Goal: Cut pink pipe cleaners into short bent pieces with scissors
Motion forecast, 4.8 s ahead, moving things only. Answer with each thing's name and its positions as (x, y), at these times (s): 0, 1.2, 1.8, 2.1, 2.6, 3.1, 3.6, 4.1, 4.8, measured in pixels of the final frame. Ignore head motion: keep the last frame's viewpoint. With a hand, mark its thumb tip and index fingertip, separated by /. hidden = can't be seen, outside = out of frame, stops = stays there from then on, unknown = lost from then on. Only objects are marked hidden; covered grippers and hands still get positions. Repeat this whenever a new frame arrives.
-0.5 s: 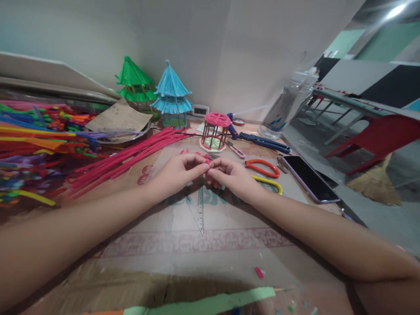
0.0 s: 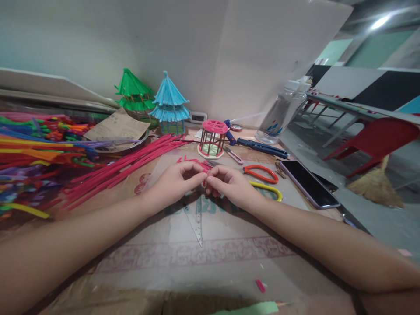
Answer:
left hand: (208, 175)/(206, 181) (205, 172)/(201, 177) (204, 172)/(201, 177) (204, 171)/(200, 176) (204, 169)/(199, 174) (208, 176)/(204, 181) (209, 175)/(208, 178) (208, 173)/(202, 178) (208, 174)/(208, 179)
right hand: (204, 179)/(209, 182) (210, 176)/(208, 179) (208, 183)/(213, 190) (208, 181)/(213, 188) (211, 179)/(216, 188) (207, 180)/(208, 183) (206, 177)/(209, 181) (205, 180)/(205, 188) (204, 184)/(206, 192)

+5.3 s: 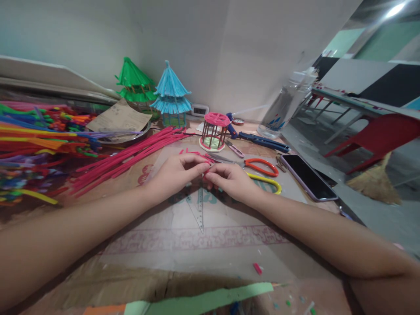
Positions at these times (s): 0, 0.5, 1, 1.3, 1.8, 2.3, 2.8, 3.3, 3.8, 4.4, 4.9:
left hand: (211, 165)/(209, 169) (211, 168)/(207, 171) (213, 169)/(210, 175) (212, 170)/(209, 179) (212, 169)/(210, 176) (212, 172)/(212, 180) (213, 172)/(212, 180) (215, 175)/(211, 184) (214, 175)/(213, 185) (214, 178)/(210, 188) (211, 175)/(211, 185)
right hand: (206, 175)/(207, 183) (212, 167)/(212, 162) (211, 166)/(207, 163) (212, 165)/(207, 165) (210, 166)/(213, 168) (212, 164)/(216, 165) (210, 165)/(214, 168) (209, 167)/(213, 168) (209, 166)/(213, 169) (210, 167)/(215, 170) (212, 164)/(217, 168)

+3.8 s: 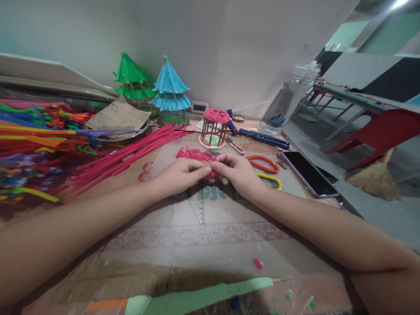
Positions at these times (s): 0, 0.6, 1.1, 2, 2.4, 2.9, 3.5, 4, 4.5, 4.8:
scissors with red and yellow handles: (255, 169) (255, 169) (255, 169) (255, 169) (255, 169) (255, 169) (246, 168) (254, 163) (245, 169) (244, 170)
left hand: (214, 172)/(213, 182) (214, 175)/(210, 185) (211, 172)/(212, 182) (213, 176)/(208, 186) (212, 175)/(212, 180) (212, 170)/(209, 176) (210, 167)/(207, 173) (211, 169)/(209, 174) (211, 173)/(211, 178) (211, 172)/(210, 180)
right hand: (209, 163)/(213, 167) (210, 164)/(215, 167) (212, 161)/(217, 165) (211, 162)/(214, 166) (210, 163)/(213, 168) (225, 168)/(218, 155) (254, 173)/(243, 161) (245, 183)/(240, 156) (238, 189)/(237, 165) (238, 190)/(237, 165)

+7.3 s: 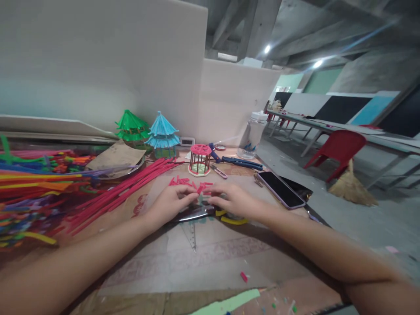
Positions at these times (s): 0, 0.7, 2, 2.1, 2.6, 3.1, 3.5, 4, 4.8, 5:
long pink pipe cleaner: hidden hidden (150, 153) (164, 141) (180, 149) (237, 157) (216, 149) (220, 144) (210, 158) (211, 156)
small pink pipe cleaner piece: hidden hidden (234, 159) (235, 162) (241, 176) stops
left hand: (201, 195)/(200, 200) (186, 184)/(187, 188) (141, 169)/(139, 169) (160, 166)/(156, 170) (192, 179)/(185, 185) (196, 185)/(198, 192) (201, 199)/(202, 206) stops
right hand: (207, 201)/(201, 195) (228, 172)/(228, 175) (231, 164)/(232, 165) (220, 167)/(223, 171) (189, 206)/(191, 208) (201, 190)/(202, 192) (197, 193)/(201, 195) stops

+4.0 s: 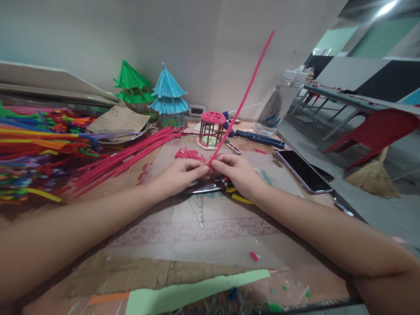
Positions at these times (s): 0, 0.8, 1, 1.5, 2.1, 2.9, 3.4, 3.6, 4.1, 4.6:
long pink pipe cleaner: (243, 103) (227, 123) (228, 120) (230, 129) (224, 125) (233, 119) (231, 107) (231, 95) (234, 91) (226, 97)
left hand: (213, 169)/(209, 180) (214, 169)/(211, 180) (214, 169)/(211, 180) (215, 179)/(216, 182) (213, 180)/(213, 184) (213, 173)/(210, 185) stops

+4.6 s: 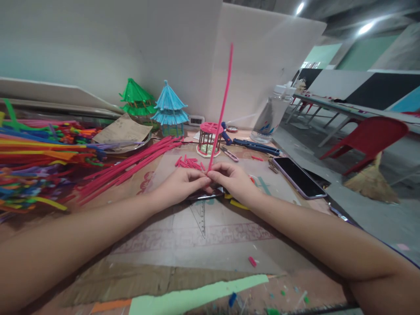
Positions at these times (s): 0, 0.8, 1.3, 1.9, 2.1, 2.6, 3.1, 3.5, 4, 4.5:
long pink pipe cleaner: (222, 111) (224, 139) (221, 132) (212, 127) (222, 123) (215, 125) (217, 126) (214, 104) (206, 109) (218, 141)
left hand: (212, 180)/(212, 191) (214, 186)/(215, 183) (212, 188)/(211, 189) (212, 189)/(210, 190) (212, 189)/(212, 188) (211, 187)/(208, 187) (212, 183)/(207, 192) (210, 182)/(206, 194) (212, 185)/(209, 196) (212, 189)/(213, 190)

